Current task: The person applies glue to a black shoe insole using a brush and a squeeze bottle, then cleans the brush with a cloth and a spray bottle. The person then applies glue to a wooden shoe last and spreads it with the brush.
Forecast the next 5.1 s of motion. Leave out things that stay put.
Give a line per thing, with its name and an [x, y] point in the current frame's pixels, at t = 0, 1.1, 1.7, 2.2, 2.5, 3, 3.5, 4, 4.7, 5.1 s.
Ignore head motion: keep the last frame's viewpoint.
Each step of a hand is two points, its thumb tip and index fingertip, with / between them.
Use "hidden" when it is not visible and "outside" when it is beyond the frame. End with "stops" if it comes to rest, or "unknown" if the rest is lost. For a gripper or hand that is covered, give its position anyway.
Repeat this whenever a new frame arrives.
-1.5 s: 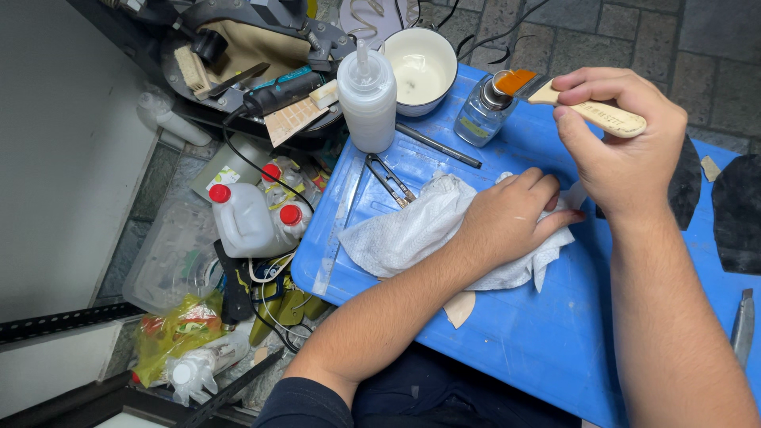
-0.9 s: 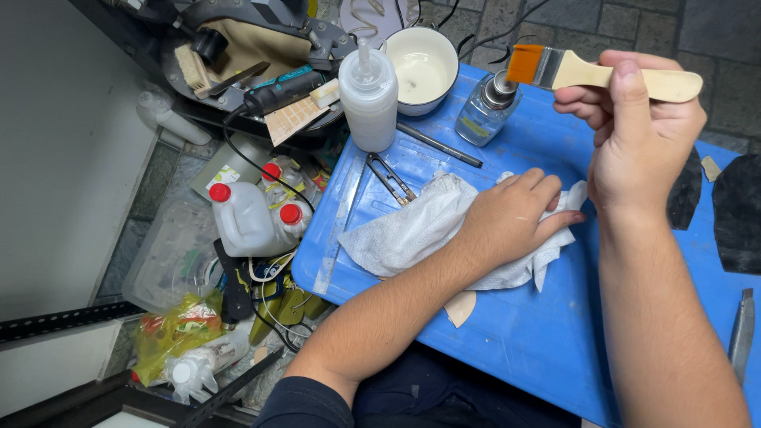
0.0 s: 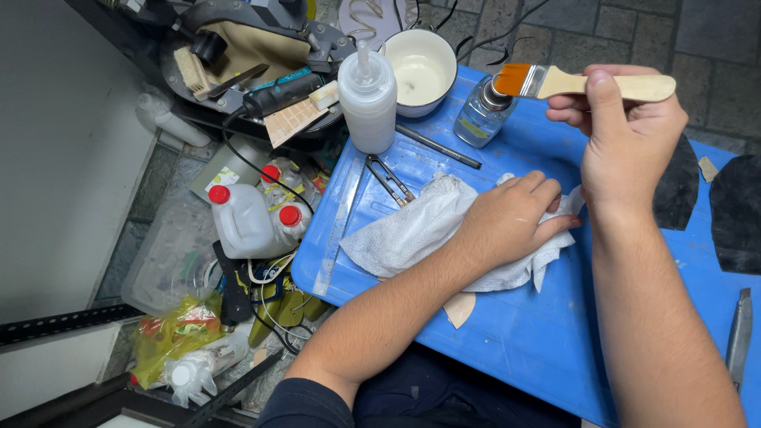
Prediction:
wooden brush with orange bristles: [583, 84] [609, 74] [563, 105] [675, 164] [622, 211] [618, 217] [606, 216] [609, 225] [595, 215] [609, 208]
white cloth: [447, 233] [448, 232] [449, 233] [469, 229] [477, 231] [482, 232] [476, 237] [458, 232] [459, 219] [478, 217]
left hand: [578, 227]/[549, 208] [576, 244]/[559, 206] [576, 244]/[560, 214] [548, 181]/[507, 182] [527, 152]/[524, 179] [546, 188]/[549, 170] [567, 212]/[561, 194] [555, 231]/[537, 217] [536, 158]/[508, 135] [543, 166]/[541, 154]
right hand: [602, 69]/[595, 70] [628, 67]/[615, 69] [557, 122]/[561, 114] [716, 165]/[700, 164] [656, 203]/[639, 209] [641, 210]/[630, 209] [634, 210]/[617, 205] [631, 213]/[613, 218] [631, 211]/[616, 209] [642, 210]/[627, 207]

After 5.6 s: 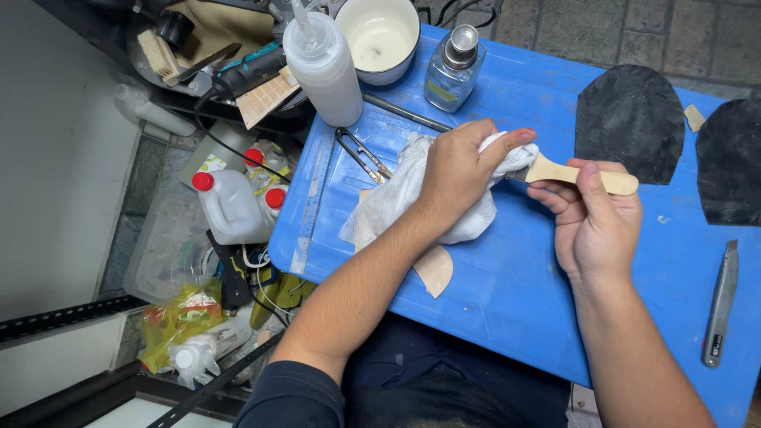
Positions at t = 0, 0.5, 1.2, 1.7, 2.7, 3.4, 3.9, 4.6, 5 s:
wooden brush with orange bristles: [565, 174] [581, 177] [593, 169] [570, 174] [520, 206] [526, 217] [514, 225] [515, 227] [530, 204]
white cloth: [434, 193] [422, 186] [356, 192] [186, 263] [267, 279] stops
left hand: [528, 137]/[495, 157] [480, 96]/[467, 134] [420, 126]/[401, 145] [216, 164]/[199, 171] [423, 86]/[534, 75] [437, 109]/[522, 79] [431, 115]/[508, 79] [431, 117]/[491, 77] [439, 123]/[503, 79]
right hand: [595, 164]/[576, 165] [618, 167]/[599, 170] [640, 167]/[612, 173] [623, 176]/[591, 176] [533, 210]/[536, 202] [533, 219]/[544, 216] [523, 230]/[538, 233] [523, 231]/[539, 234] [536, 213]/[550, 218]

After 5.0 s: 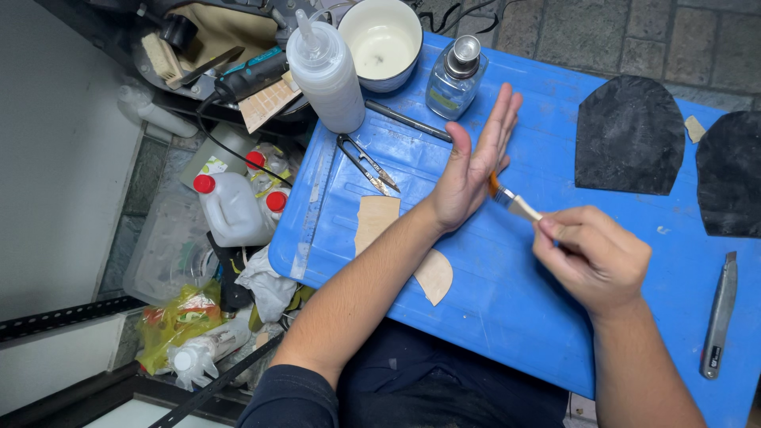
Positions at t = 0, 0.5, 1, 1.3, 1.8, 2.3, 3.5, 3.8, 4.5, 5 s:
wooden brush with orange bristles: [531, 213] [546, 196] [603, 179] [514, 245] [508, 246] [581, 172] [576, 183] [608, 163] [485, 189] [493, 215]
left hand: [440, 132]/[505, 87] [440, 131]/[510, 84] [439, 142]/[540, 113] [434, 125]/[512, 101] [430, 129]/[502, 111] [432, 147]/[530, 111] [516, 170]/[530, 131] [549, 192]/[548, 149] [509, 197]/[509, 195] [519, 218]/[482, 215]
right hand: [538, 222]/[552, 228] [554, 206]/[568, 213] [605, 182]/[613, 198] [528, 246]/[547, 255] [520, 248]/[537, 252] [581, 195]/[590, 202] [568, 199]/[583, 185] [596, 184]/[618, 165] outside [742, 297]/outside

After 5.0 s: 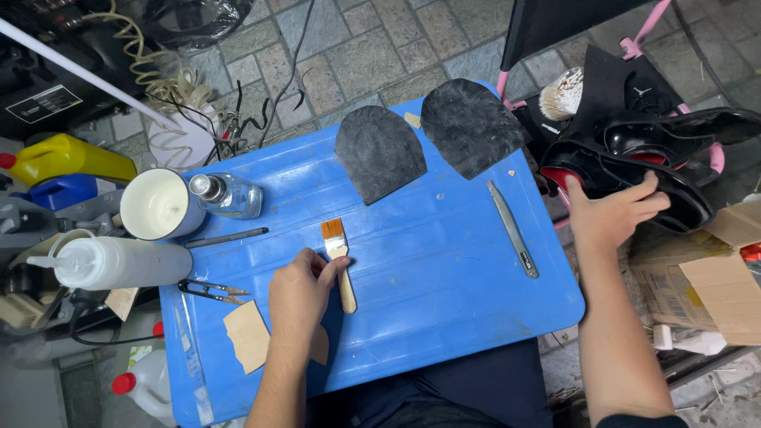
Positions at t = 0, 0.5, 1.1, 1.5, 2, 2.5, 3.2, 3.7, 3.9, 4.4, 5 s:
wooden brush with orange bristles: [340, 264] [339, 262] [335, 260] [333, 276] [333, 276] [410, 265] [376, 203] [391, 209] [394, 206] [395, 214] [411, 202]
black shoe with tan sole: [630, 188] [635, 188] [690, 198] [410, 206] [220, 299] [221, 314] [281, 308] [278, 318] [272, 322] [271, 307] [252, 313]
left hand: [347, 260]/[323, 276] [348, 269]/[329, 278] [347, 281]/[347, 283] [380, 395]/[339, 258] [271, 379]/[175, 337] [262, 371]/[183, 325] [350, 376]/[274, 345] [299, 381]/[264, 347] [278, 376]/[245, 329] [250, 341]/[217, 284] [277, 339]/[196, 267]
right hand: [567, 186]/[649, 174] [612, 217]/[681, 195] [741, 224]/[730, 178] [458, 220]/[484, 192] [338, 297]/[334, 274] [418, 290]/[414, 263] [387, 209]/[386, 201] [395, 200]/[390, 198] [395, 199]/[400, 199] [397, 207]/[401, 204] [428, 187]/[415, 199]

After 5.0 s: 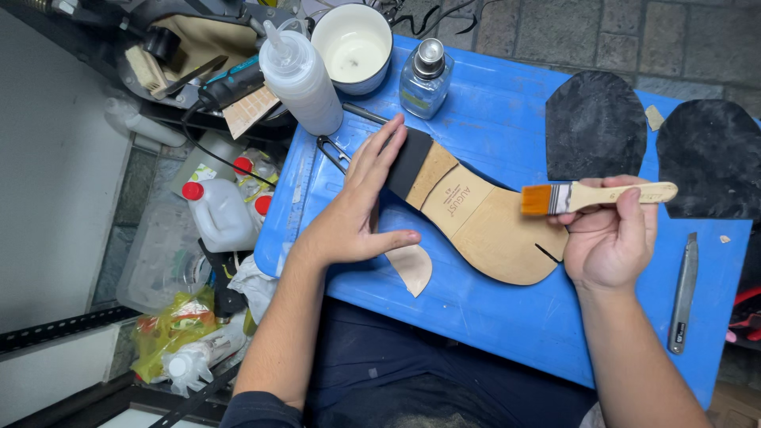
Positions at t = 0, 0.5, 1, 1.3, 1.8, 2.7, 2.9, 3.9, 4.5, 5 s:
wooden brush with orange bristles: [598, 196] [577, 257] [602, 254] [620, 249] [574, 183] [590, 224] [593, 215] [553, 213] [523, 166] [337, 115]
black shoe with tan sole: [476, 210] [492, 216] [488, 213] [481, 223] [450, 246] [470, 232] [477, 244] [453, 239] [391, 235] [383, 225]
left hand: [422, 244]/[404, 129] [517, 141]/[508, 91] [501, 140]/[495, 99] [456, 196]/[424, 123] [414, 287]/[374, 245] [460, 306]/[434, 213] [476, 327]/[446, 227] [448, 376]/[431, 269] [324, 278]/[342, 200] [286, 214]/[323, 195]
right hand: [638, 193]/[611, 196] [617, 246]/[586, 247] [642, 244]/[613, 249] [636, 246]/[628, 247] [607, 178]/[580, 174] [595, 222]/[591, 212] [623, 195]/[596, 200] [559, 198]/[542, 209] [488, 170]/[483, 162] [332, 64]/[285, 91]

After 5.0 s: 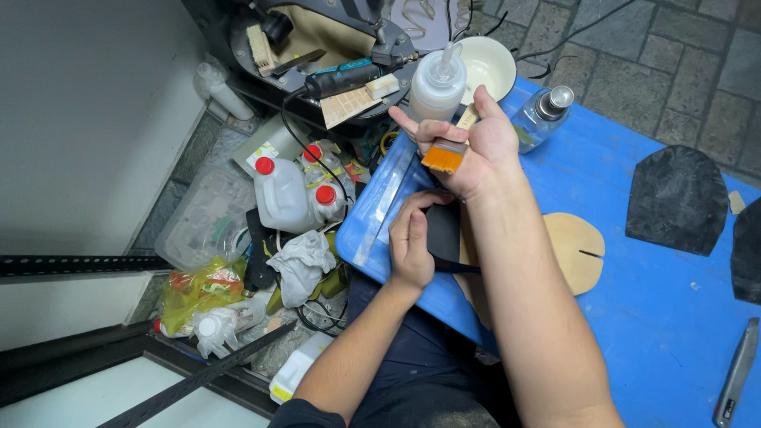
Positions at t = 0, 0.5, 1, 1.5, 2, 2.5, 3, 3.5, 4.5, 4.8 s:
wooden brush with orange bristles: [460, 131] [465, 142] [654, 267] [669, 272] [668, 277] [748, 294] [746, 293] [743, 293] outside outside
black shoe with tan sole: [505, 244] [547, 261] [544, 241] [567, 249] [571, 246] [568, 245] [579, 243] [580, 243] [578, 243] [574, 241]
translucent white squeeze bottle: [436, 93] [455, 96] [679, 214] [700, 228] [705, 232] outside outside [760, 248] outside outside
left hand: [416, 211]/[443, 201] [410, 201]/[442, 195] [467, 164]/[500, 167] [610, 263]/[589, 225] [589, 236]/[570, 215] [556, 183]/[543, 149] [560, 178]/[552, 138] [559, 181]/[552, 144] [545, 166]/[538, 143] [536, 162]/[528, 140]
right hand: [482, 85]/[421, 97] [481, 82]/[437, 81] [733, 226]/[639, 198] [715, 250]/[645, 221] [718, 253]/[651, 229] outside/[711, 244] [709, 269]/[700, 238] [702, 263]/[704, 240] [719, 269]/[724, 255] [732, 273]/[739, 256]

